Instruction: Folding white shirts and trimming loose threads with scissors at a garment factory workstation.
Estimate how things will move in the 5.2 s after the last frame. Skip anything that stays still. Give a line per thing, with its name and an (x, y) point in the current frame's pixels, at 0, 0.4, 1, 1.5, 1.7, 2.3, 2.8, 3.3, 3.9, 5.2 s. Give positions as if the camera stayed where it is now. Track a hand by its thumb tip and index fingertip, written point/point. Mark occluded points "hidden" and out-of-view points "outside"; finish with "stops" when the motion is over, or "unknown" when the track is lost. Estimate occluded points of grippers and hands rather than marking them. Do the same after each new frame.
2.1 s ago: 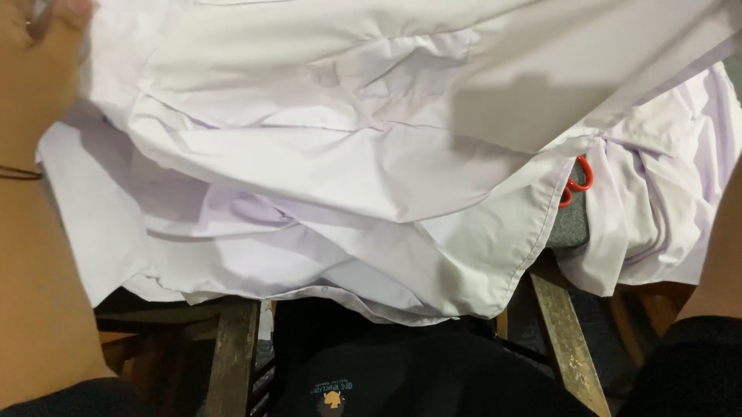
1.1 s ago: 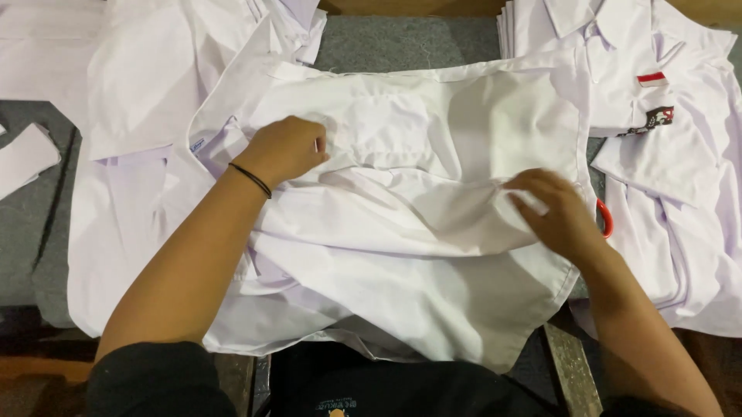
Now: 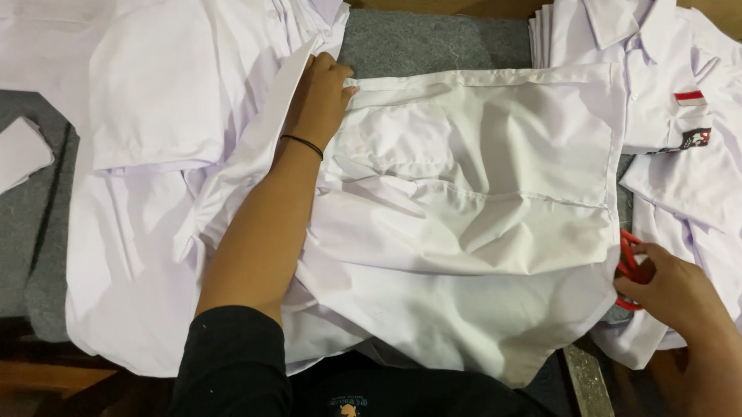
white shirt with pocket badge and flag patch: (406, 220) (408, 221) (399, 212) (404, 203) (406, 204) (403, 198) stops
red-handled scissors: (627, 257) (735, 307) (421, 92) (417, 90) (413, 90) (406, 95) (413, 92) (428, 80) (427, 83) (411, 125)
left hand: (355, 88)/(352, 78) (350, 81)/(353, 88) (344, 70)/(344, 80) (338, 66)/(343, 71) (344, 64)/(345, 71) (338, 60)/(345, 67) (329, 41)/(333, 45) (342, 68)/(333, 68) (334, 144)/(329, 126) (322, 109)/(331, 121)
right hand: (619, 281)/(634, 260) (695, 283)/(702, 283) (428, 145)/(437, 83) (424, 135)/(424, 81) (420, 134)/(426, 82) (422, 119)/(428, 90) (427, 116)/(432, 86) (431, 107)/(451, 85) (437, 110)/(453, 89) (433, 136)/(429, 128)

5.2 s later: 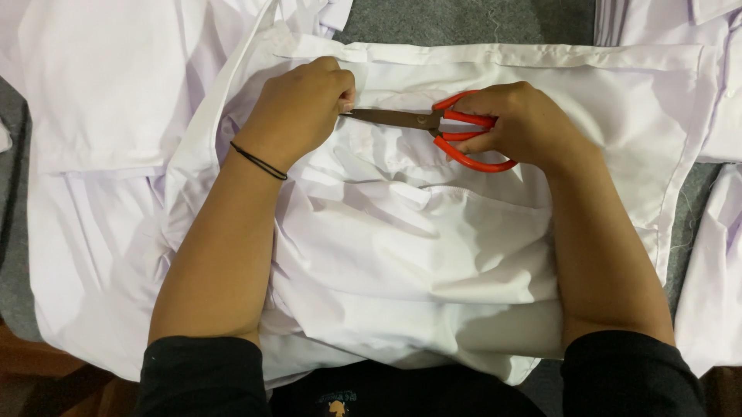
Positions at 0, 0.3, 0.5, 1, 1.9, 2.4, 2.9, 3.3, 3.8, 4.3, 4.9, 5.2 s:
white shirt with pocket badge and flag patch: (412, 208) (412, 209) (413, 208) (423, 211) (431, 204) (435, 205) (451, 207) (433, 207) stops
red-handled scissors: (435, 122) (435, 124) (463, 93) (576, 16) (641, 26) (706, 33) (707, 25) (693, 23) (697, 58) (695, 85) (677, 70) (668, 70)
left hand: (325, 101)/(336, 116) (319, 102)/(337, 109) (320, 52)/(324, 55) (331, 43)/outside (390, 149)/(395, 136) (459, 151)/(451, 147) (578, 66)/(575, 48) (575, 70)/(556, 75) (583, 55)/(578, 62) (585, 48)/(581, 55) stops
right hand: (462, 140)/(458, 129) (457, 143)/(457, 124) (487, 125)/(509, 107) (556, 35)/(576, 28) outside/(615, 42) (721, 3)/(689, 30) (719, 8)/(684, 21) (685, 13)/(676, 24) (670, 111)/(722, 70) (703, 114)/(723, 87) (688, 97)/(718, 66) (688, 92)/(708, 65)

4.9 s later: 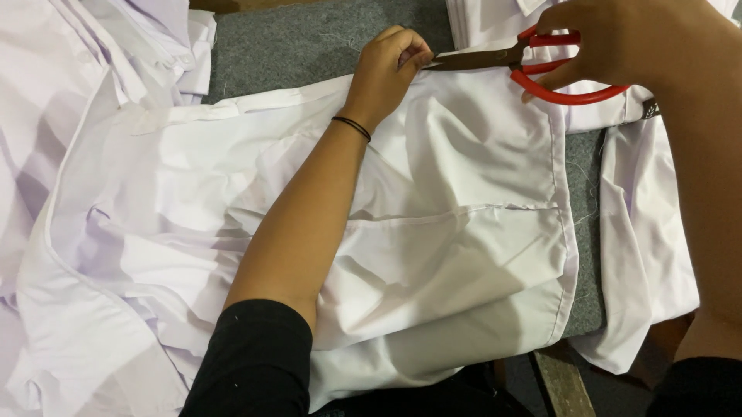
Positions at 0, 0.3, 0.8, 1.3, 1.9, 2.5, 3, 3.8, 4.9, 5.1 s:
red-handled scissors: (515, 57) (514, 56) (540, 41) (532, 53) (511, 59) (510, 55) (516, 50) (603, 21) (609, 33) (611, 32)
left hand: (427, 55)/(427, 63) (427, 55)/(427, 63) (425, 57)/(426, 66) (429, 67)/(428, 73) (421, 58)/(419, 67) (418, 55)/(416, 64) (400, 37)/(404, 51) (377, 37)/(384, 14) (458, 56)/(462, 69) (459, 51)/(455, 65)
right hand: (528, 80)/(550, 45) (535, 73)/(548, 44) (576, 20)/(569, 11) (550, 74)/(568, 31) (521, 84)/(547, 42) (533, 78)/(539, 31) (521, 78)/(541, 43) (608, 21)/(574, 46) (616, 29)/(582, 49) (617, 34)/(584, 46)

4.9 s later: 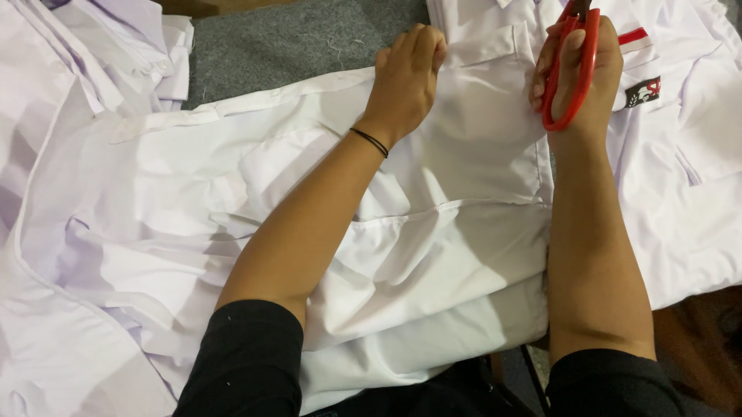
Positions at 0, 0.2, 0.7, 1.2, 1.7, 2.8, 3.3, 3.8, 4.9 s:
white shirt with pocket badge and flag patch: (330, 237) (331, 238) (323, 243) (323, 243) (320, 248) (306, 249) (304, 244) (313, 242) (295, 243)
red-handled scissors: (577, 23) (579, 23) (581, 13) (557, 23) (544, 22) (463, 43) (344, 82) (339, 117) (344, 98)
left hand: (432, 52)/(438, 65) (432, 46)/(430, 61) (390, 50)/(388, 6) (180, 88)/(188, 89) (196, 126)/(197, 117) (128, 83)/(141, 116) (254, 225)/(262, 204) (262, 217)/(267, 209) (313, 215)/(315, 183)
right hand: (581, 19)/(554, 40) (582, 24)/(556, 37) (584, 26)/(557, 41) (555, 44)/(534, 47) (541, 39)/(525, 55) (451, 86)/(475, 67) (343, 118)/(353, 99) (339, 153)/(348, 133) (342, 124)/(353, 123)

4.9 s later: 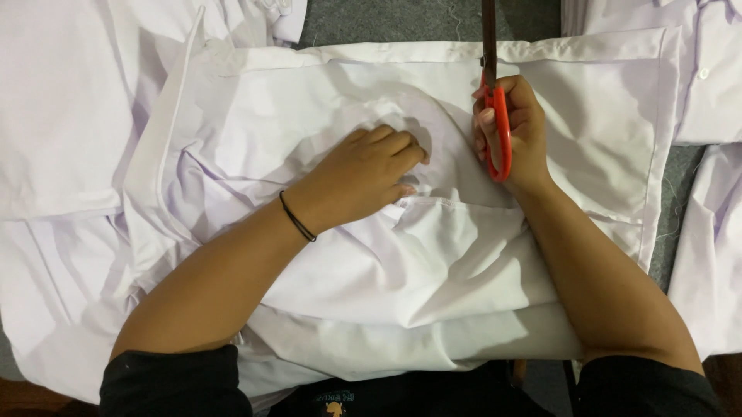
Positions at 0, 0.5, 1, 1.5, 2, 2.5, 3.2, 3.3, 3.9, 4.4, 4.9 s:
white shirt with pocket badge and flag patch: (394, 214) (394, 214) (394, 214) (395, 214) (395, 219) (395, 219) (404, 227) (405, 231) (393, 256) (405, 286) (389, 288)
red-handled scissors: (490, 76) (538, 75) (504, 79) (489, 84) (477, 98) (499, 122) (525, 149) (527, 174) outside outside outside
left hand: (409, 191)/(421, 159) (396, 209)/(407, 178) (387, 222)/(399, 205) (391, 196)/(390, 203) (377, 146)/(383, 155) (349, 88)/(338, 106) (402, 267)/(431, 233) (393, 287)/(430, 261) (386, 310)/(419, 290) (297, 298)/(310, 263) (140, 251)/(124, 212)
right hand: (486, 105)/(484, 105) (481, 106)/(479, 101) (479, 108)/(478, 104) (476, 112)/(475, 105) (476, 115)/(473, 107) (479, 119)/(475, 108) (471, 115)/(473, 111) (472, 118)/(475, 110) (604, 178)/(632, 160) (686, 280)/(710, 290) (672, 278)/(699, 277)

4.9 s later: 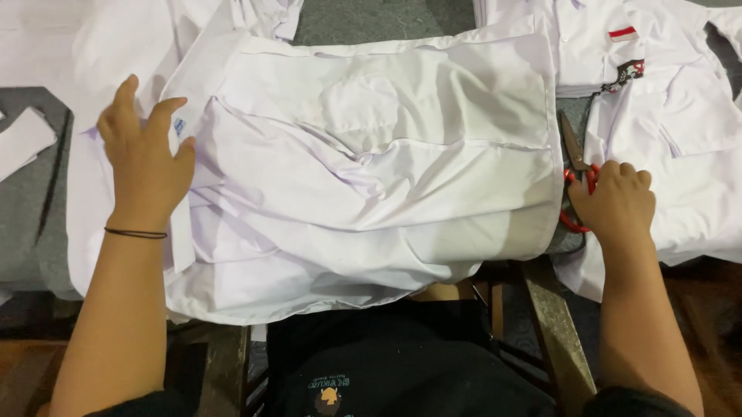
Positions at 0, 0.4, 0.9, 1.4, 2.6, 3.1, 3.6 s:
white shirt with pocket badge and flag patch: (359, 180) (347, 169) (338, 157) (320, 180) (337, 191) (346, 193) (353, 212)
red-handled scissors: (579, 166) (557, 200) stops
left hand: (185, 140)/(181, 104) (119, 125)/(117, 75) (16, 127)/outside (103, 175)/(111, 141) (91, 127)/(82, 115) (119, 139)/(125, 112) (112, 244)/(164, 234)
right hand: (580, 184)/(603, 184) (551, 129)/(568, 142) (692, 19)/(691, 25) (579, 103)/(583, 107) (613, 143)/(621, 138) (614, 140)/(616, 127) (640, 157)/(641, 157)

